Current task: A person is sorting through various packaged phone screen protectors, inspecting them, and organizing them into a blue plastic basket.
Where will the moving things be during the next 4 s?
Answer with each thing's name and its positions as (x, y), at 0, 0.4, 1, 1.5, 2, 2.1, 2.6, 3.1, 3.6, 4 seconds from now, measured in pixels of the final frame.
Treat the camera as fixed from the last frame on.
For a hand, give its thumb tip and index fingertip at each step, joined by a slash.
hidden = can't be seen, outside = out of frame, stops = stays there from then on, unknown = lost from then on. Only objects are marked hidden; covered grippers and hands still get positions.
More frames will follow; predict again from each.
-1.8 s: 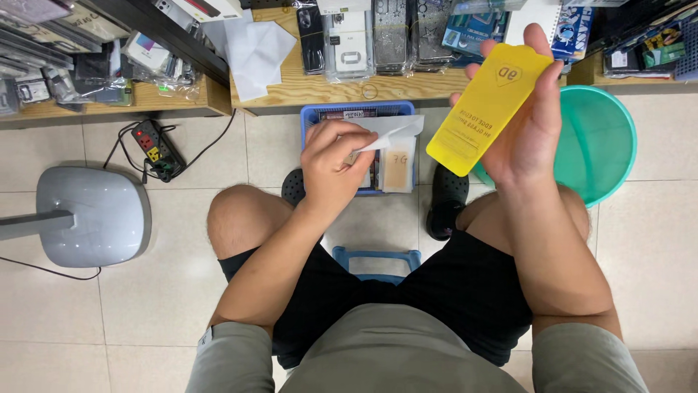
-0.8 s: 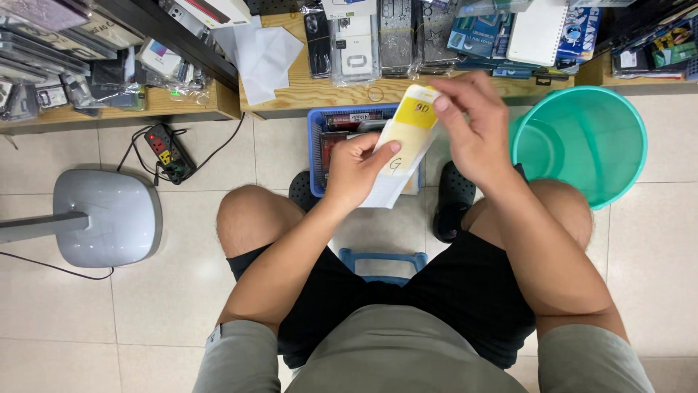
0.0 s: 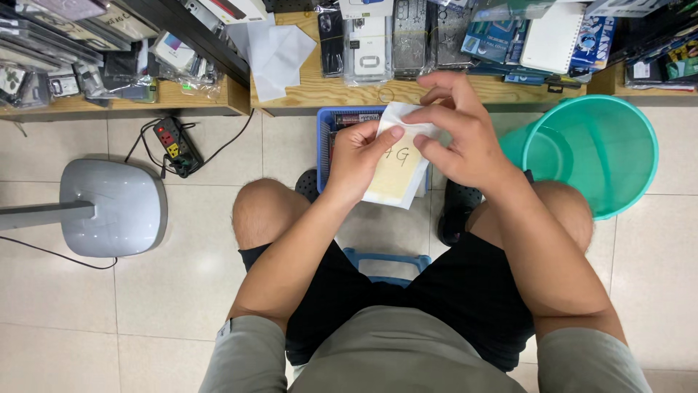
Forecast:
yellow-backed screen protector: (395, 162) (385, 161) (417, 150) (411, 173) stops
white sleeve marked 7G: (398, 156) (387, 155) (417, 145) (410, 169) (404, 178) stops
yellow-backed screen protector: hidden hidden (373, 167) (373, 167) (373, 167) (373, 167) (373, 167) (379, 168) (368, 134) (369, 121)
white sleeve marked 7G: hidden hidden (374, 163) (374, 163) (374, 163) (374, 163) (374, 163) (380, 166) (370, 130) (372, 111)
left hand: (401, 130)/(402, 133) (387, 123)/(387, 123) (359, 128)/(357, 113) (350, 123)/(351, 111) (336, 113)/(338, 105) (338, 114)/(340, 107) (330, 116)/(332, 109) (337, 120)/(341, 112) (334, 109)/(331, 98) (362, 97)/(366, 104)
right hand: (417, 134)/(407, 120) (405, 135)/(408, 99) (437, 130)/(435, 129) (429, 160)/(430, 162) (363, 178)/(380, 167) (365, 178)/(383, 162) (383, 178)/(385, 179) (392, 176)/(392, 178) (390, 136)/(393, 139) (401, 137)/(410, 137)

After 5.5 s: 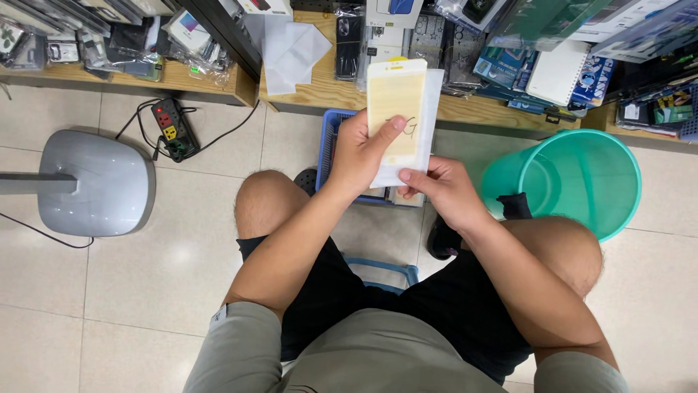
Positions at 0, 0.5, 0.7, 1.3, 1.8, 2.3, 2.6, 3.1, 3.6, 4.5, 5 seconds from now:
yellow-backed screen protector: (395, 111) (397, 107) (390, 105) (457, 177) (512, 139) (468, 156) (432, 174) (435, 179) (433, 182) (419, 161) (402, 149)
white sleeve marked 7G: (404, 128) (408, 131) (398, 132) (447, 216) (434, 201) (417, 200) (423, 197) (426, 204) (428, 195) (422, 167) (405, 154)
left hand: (404, 117)/(403, 125) (409, 125)/(411, 129) (402, 119)/(402, 126) (451, 206)/(446, 208) (432, 177)/(443, 185) (419, 157)/(441, 162) (417, 142)/(444, 155) (401, 162)/(436, 167) (415, 151)/(468, 175) (403, 147)/(444, 149) (375, 130)/(425, 134)
right hand: (401, 175)/(401, 176) (407, 162)/(406, 162) (398, 179)/(398, 178) (520, 150)/(468, 108) (593, 108)/(552, 69) (530, 121)/(491, 92) (486, 138)/(451, 111) (498, 139)/(460, 115) (491, 135)/(452, 110) (447, 180)/(449, 117) (409, 208)/(399, 152)

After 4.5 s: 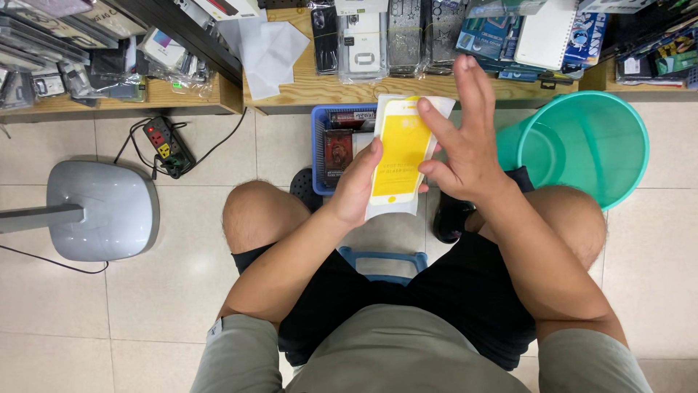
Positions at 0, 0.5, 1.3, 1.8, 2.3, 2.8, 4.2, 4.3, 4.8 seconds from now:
yellow-backed screen protector: (400, 152) (381, 142) (384, 142) (404, 155) (393, 151) (360, 130) (392, 153) (398, 158) (399, 161)
white sleeve marked 7G: (404, 157) (384, 146) (386, 145) (402, 160) (390, 154) (360, 134) (392, 155) (398, 159) (401, 164)
left hand: (379, 140)/(425, 136) (349, 127)/(403, 123) (356, 133)/(404, 119) (388, 148)/(415, 131) (376, 135)/(418, 127) (330, 116)/(384, 109) (357, 136)/(410, 133) (369, 141)/(416, 139) (372, 149)/(413, 141)
right hand: (426, 169)/(420, 104) (394, 201)/(376, 146) (415, 180)/(418, 116) (409, 182)/(400, 118) (391, 198)/(379, 134) (364, 236)/(340, 192) (399, 210)/(371, 156) (404, 202)/(378, 145) (416, 179)/(411, 112)

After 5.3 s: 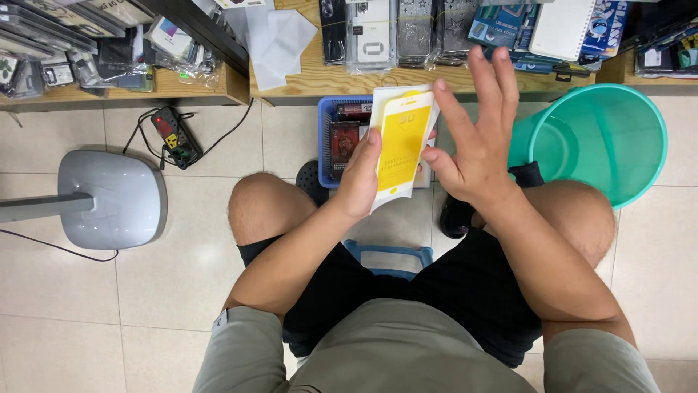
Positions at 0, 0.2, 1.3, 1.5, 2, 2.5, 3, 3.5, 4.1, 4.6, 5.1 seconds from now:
yellow-backed screen protector: (402, 145) (403, 145) (350, 115) (341, 111) (384, 128) (397, 129) (426, 116) (452, 100) (475, 107) (467, 106) (463, 108)
white sleeve marked 7G: (401, 147) (401, 147) (348, 118) (339, 113) (385, 133) (393, 131) (379, 124) (354, 111) (373, 120) (383, 124) (388, 126)
left hand: (372, 133)/(421, 120) (380, 136)/(414, 117) (310, 96)/(368, 85) (299, 94)/(359, 78) (355, 110)/(395, 104) (374, 124)/(391, 95) (353, 108)/(379, 112) (325, 99)/(350, 95) (345, 100)/(363, 90) (358, 106)/(375, 103) (367, 110)/(383, 109)
right hand: (431, 159)/(436, 85) (417, 151)/(432, 87) (371, 220)/(354, 181) (388, 206)/(371, 168) (395, 168)/(420, 118) (384, 164)/(427, 96) (445, 133)/(441, 81) (494, 104)/(436, 90) (507, 117)/(455, 93) (504, 123)/(444, 89) (498, 138)/(437, 91)

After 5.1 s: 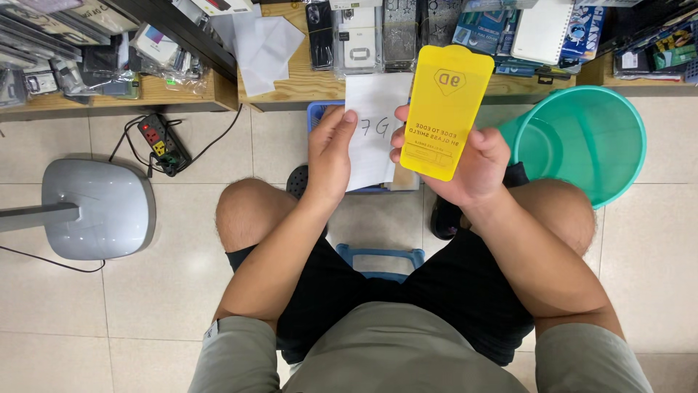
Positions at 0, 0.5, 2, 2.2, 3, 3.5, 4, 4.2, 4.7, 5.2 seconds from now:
yellow-backed screen protector: (445, 112) (441, 114) (513, 78) (515, 75) (428, 127) (416, 144) (397, 174) (393, 167) (388, 145) (410, 139)
white sleeve marked 7G: (374, 131) (376, 132) (387, 119) (396, 119) (407, 152) (409, 167) (399, 170) (397, 160) (392, 138) (412, 135)
left hand: (353, 115)/(368, 114) (354, 115)/(370, 113) (372, 123)/(369, 127) (383, 129)/(381, 125) (404, 141)/(403, 141) (407, 143)/(409, 143) (392, 131)/(399, 130) (385, 123)/(393, 124) (365, 111)/(369, 105) (339, 109)/(338, 94)
right hand: (480, 141)/(420, 96) (482, 125)/(417, 98) (517, 109)/(508, 53) (502, 104)/(535, 36) (455, 110)/(460, 70) (445, 118)/(444, 90) (419, 132)/(407, 131) (418, 132)/(407, 124) (410, 113)/(410, 114) (427, 114)/(427, 115)

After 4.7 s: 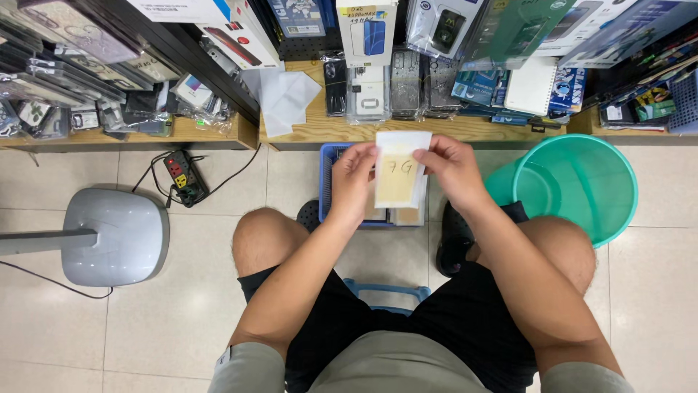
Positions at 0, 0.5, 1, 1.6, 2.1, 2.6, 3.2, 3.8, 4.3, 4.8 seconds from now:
yellow-backed screen protector: (397, 176) (415, 176) (406, 201) stops
white sleeve marked 7G: (400, 170) (418, 173) (407, 199) stops
left hand: (376, 149)/(380, 143) (353, 147)/(353, 134) (352, 146)/(349, 133) (326, 141)/(322, 134) (298, 200)/(286, 210) (291, 210)/(284, 215) (289, 201)/(283, 210) (286, 192)/(280, 199) (286, 184)/(283, 193) (340, 171)/(331, 175)
right hand: (416, 152)/(416, 152) (431, 155)/(431, 156) (417, 184)/(421, 182) (440, 147)/(451, 135) (488, 209)/(491, 208) (492, 214)/(495, 208) (491, 204)/(498, 202) (495, 195)/(503, 192) (497, 188)/(501, 187) (508, 210)/(518, 193)

